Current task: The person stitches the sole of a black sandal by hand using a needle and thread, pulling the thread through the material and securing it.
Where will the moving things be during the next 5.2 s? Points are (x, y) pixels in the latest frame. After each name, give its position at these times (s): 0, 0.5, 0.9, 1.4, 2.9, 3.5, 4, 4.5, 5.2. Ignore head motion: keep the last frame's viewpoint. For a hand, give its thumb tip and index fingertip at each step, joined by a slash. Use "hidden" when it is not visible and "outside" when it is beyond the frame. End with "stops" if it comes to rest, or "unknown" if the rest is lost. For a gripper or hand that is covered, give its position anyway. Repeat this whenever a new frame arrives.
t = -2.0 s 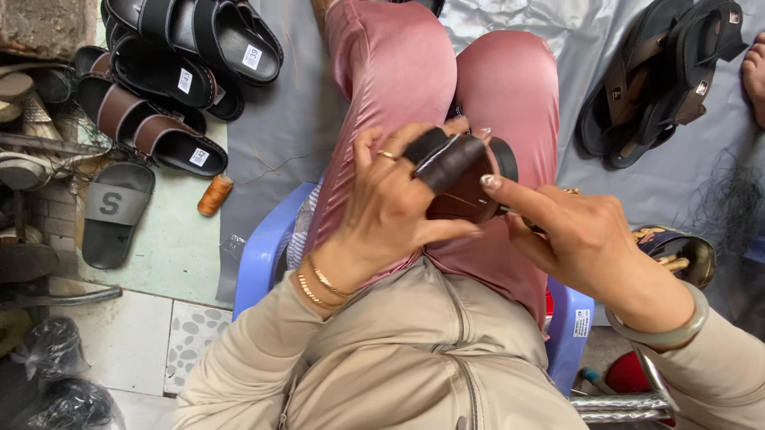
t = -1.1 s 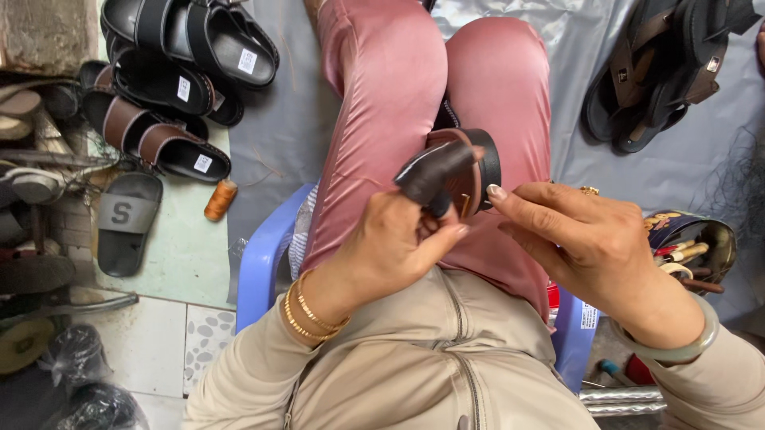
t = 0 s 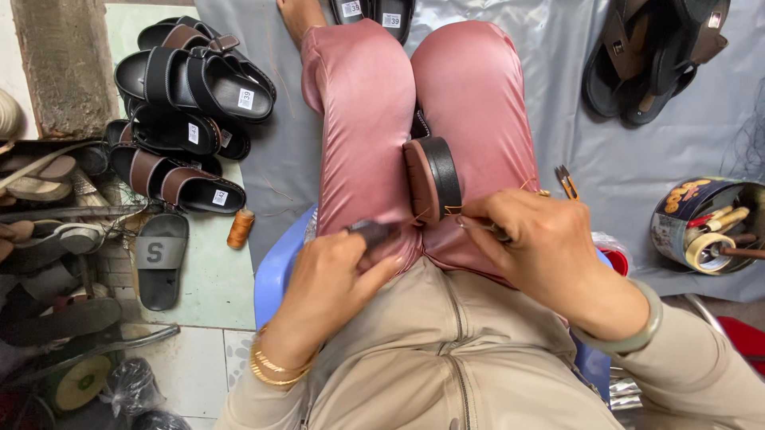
black sandal with brown sole: (432, 173) (432, 173) (432, 173) (428, 167) (433, 167) (428, 164) (437, 159) (427, 153) (423, 156)
stitching awl: (497, 232) (563, 233) (571, 190) (517, 191) (520, 203) (565, 185) (534, 274) (493, 265) (472, 254)
orange stitching thread: (452, 210) (455, 205) (446, 204) (408, 188) (425, 199) (465, 202) (447, 267) (430, 249) (433, 238)
left hand: (406, 269)/(382, 238) (254, 17)/(290, 8) (261, 116)/(244, 105) (436, 219)/(406, 131) (446, 211)/(408, 145) (412, 249)/(356, 186) (406, 210)/(428, 187) (419, 214)/(420, 170) (420, 211)/(422, 158)
right hand: (466, 224)/(478, 224) (525, 236)/(534, 243) (560, 191)/(548, 157) (508, 206)/(464, 184) (505, 216)/(465, 181) (563, 203)/(551, 224) (487, 286)/(483, 293) (448, 273)/(470, 254) (438, 253)/(443, 244)

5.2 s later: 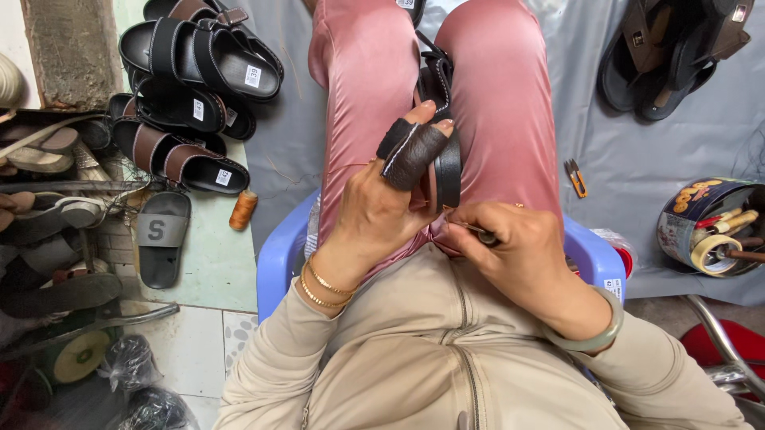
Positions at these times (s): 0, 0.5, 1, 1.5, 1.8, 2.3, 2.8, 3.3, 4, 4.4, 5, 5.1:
stitching awl: (484, 235) (577, 236) (620, 176) (523, 198) (497, 195) (516, 200) (494, 202) (644, 233) (525, 236) (528, 232) (586, 191) (619, 175)
orange stitching thread: (445, 217) (447, 208) (428, 189) (412, 186) (412, 186) (422, 187) (437, 192) (519, 203) (464, 206) (464, 200) (482, 189) (457, 199)
left hand: (432, 189)/(440, 130) (338, 55)/(356, 82) (238, 62)/(249, 77) (447, 214)/(424, 128) (455, 211)/(437, 127) (422, 199)/(407, 153) (425, 216)/(415, 206) (479, 205)/(431, 157) (403, 266)/(397, 228) (402, 216)/(424, 196) (257, 10)/(286, 19) (262, 64)/(264, 57)
right hand: (449, 233)/(455, 224) (567, 236)/(561, 239) (582, 190)/(587, 163) (506, 202)/(473, 186) (524, 193)/(478, 171) (506, 198)/(482, 168) (483, 210)/(475, 169) (644, 253)/(606, 195) (505, 214)/(489, 202) (486, 236)/(493, 245) (555, 197)/(558, 199) (585, 183)/(586, 159)

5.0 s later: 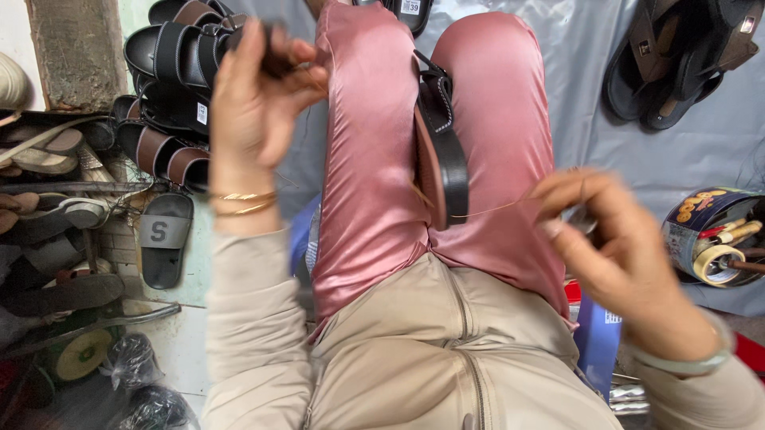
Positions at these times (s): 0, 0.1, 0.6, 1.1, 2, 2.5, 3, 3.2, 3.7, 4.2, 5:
black sandal with brown sole: (440, 143) (440, 143) (435, 145) (439, 145) (424, 141) (432, 140) (434, 153) (434, 153) (434, 169) stops
stitching awl: (582, 217) (616, 201) (535, 214) (530, 206) (493, 215) (525, 226) (603, 304) (552, 229) (488, 294) (546, 271) (531, 241)
orange stitching thread: (478, 213) (455, 215) (413, 204) (413, 204) (427, 217) (429, 214) (484, 240) (473, 233) (442, 269) (424, 258) (421, 235)
left hand: (257, 29)/(286, 36) (261, 79)/(263, 72) (446, 235)/(427, 145) (461, 229)/(443, 141) (413, 232)/(406, 196) (452, 236)/(426, 155) (450, 277)/(384, 282) (454, 300)/(396, 239) (414, 242)/(427, 204) (354, 127)/(364, 131) (407, 238)/(377, 160)
right hand: (551, 221)/(554, 224) (581, 207)/(582, 184) (516, 225)/(479, 203) (526, 207)/(482, 200) (476, 224)/(467, 187) (522, 236)/(472, 198) (570, 292)/(564, 305) (524, 244)/(532, 223) (458, 302)/(469, 306) (517, 285)/(525, 283) (513, 257)/(485, 231)

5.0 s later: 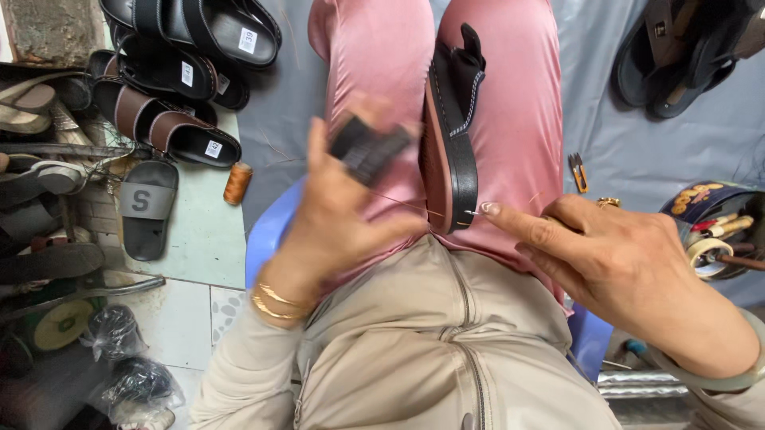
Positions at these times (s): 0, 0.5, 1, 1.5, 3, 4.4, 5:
black sandal with brown sole: (453, 131) (451, 126) (446, 131) (441, 132) (466, 132) (475, 95) (462, 88)
stitching awl: (550, 222) (542, 219) (526, 216) (495, 222) (509, 257) (527, 230) (572, 204)
orange stitching thread: (430, 213) (430, 213) (444, 210) (437, 211) (463, 240) (460, 213) (510, 191)
left hand: (415, 213)/(387, 124) (454, 232)/(447, 138) (431, 214)/(408, 173) (412, 223)/(415, 212) (450, 202)/(465, 181) (247, 77)/(234, 65) (475, 208)/(439, 174)
right hand: (528, 238)/(500, 209) (528, 226)/(491, 205) (516, 226)/(510, 197) (500, 227)/(477, 193) (480, 253)/(474, 242) (485, 235)/(493, 206) (527, 184)/(541, 205)

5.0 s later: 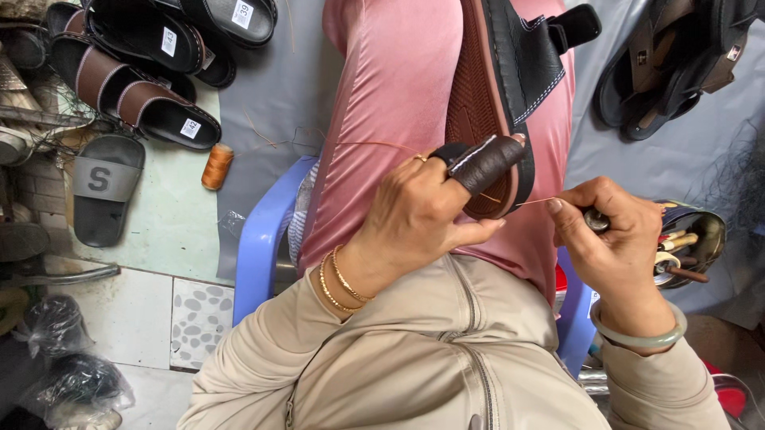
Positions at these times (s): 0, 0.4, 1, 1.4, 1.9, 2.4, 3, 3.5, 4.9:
black sandal with brown sole: (502, 96) (504, 94) (510, 99) (510, 99) (510, 99) (514, 104) (488, 97) (484, 98) (506, 125)
stitching awl: (595, 219) (588, 223) (569, 237) (558, 219) (571, 240) (569, 221) (548, 226) (517, 225) (521, 253)
orange stitching thread: (532, 202) (517, 205) (497, 216) (475, 179) (473, 199) (473, 199) (487, 229) (454, 211) (481, 238)
left hand: (499, 217)/(469, 180) (485, 212)/(495, 147) (454, 241)/(433, 230) (445, 129)/(470, 131) (404, 182)/(393, 117) (481, 226)/(495, 144) (458, 293)/(464, 263) (464, 233)/(442, 195) (463, 238)/(480, 190)
right hand: (551, 196)/(563, 217) (541, 216)/(545, 225) (530, 235)/(537, 210) (510, 218)/(509, 233) (562, 244)/(549, 207) (542, 237)/(521, 201) (530, 234)/(544, 211) (509, 233)/(497, 199) (484, 256)/(487, 243)

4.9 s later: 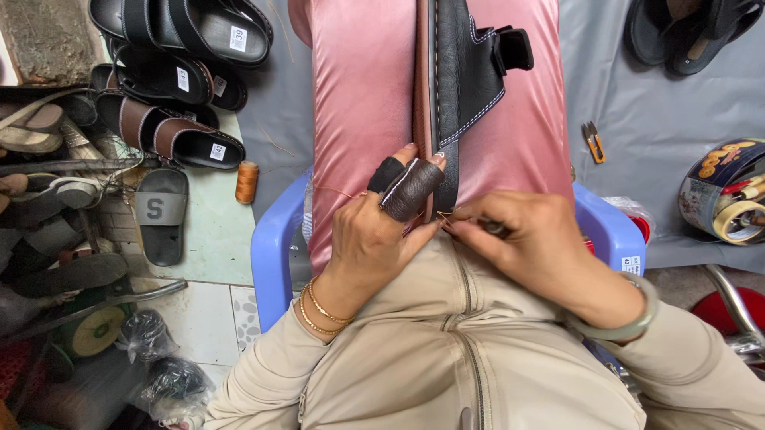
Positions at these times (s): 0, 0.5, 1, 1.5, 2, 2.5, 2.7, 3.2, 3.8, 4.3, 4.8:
stitching awl: (493, 226) (542, 203) (513, 226) (503, 219) (508, 217) (517, 204) (465, 198) (515, 207) (527, 204) (539, 201) (504, 222)
orange stitching thread: (445, 216) (440, 230) (432, 213) (411, 191) (404, 201) (404, 201) (404, 201) (389, 225) (466, 208) (459, 217) (448, 212)
left hand: (438, 218)/(433, 167) (396, 187)/(424, 195) (409, 102)/(415, 90) outside/(289, 12) (432, 230)/(406, 130) (440, 224)/(427, 133) (444, 218)/(431, 126) (406, 313)/(421, 301) (463, 215)/(413, 206) (433, 268)/(364, 282) (440, 229)/(407, 176)
right hand: (454, 234)/(456, 221) (511, 215)/(508, 217) (464, 227)/(474, 226) (451, 226)/(467, 237) (502, 233)/(467, 199) (503, 232)/(467, 199) (458, 231)/(463, 199) (499, 224)/(504, 193) (525, 237)/(488, 192) (510, 210)/(510, 201) (459, 226)/(454, 219)

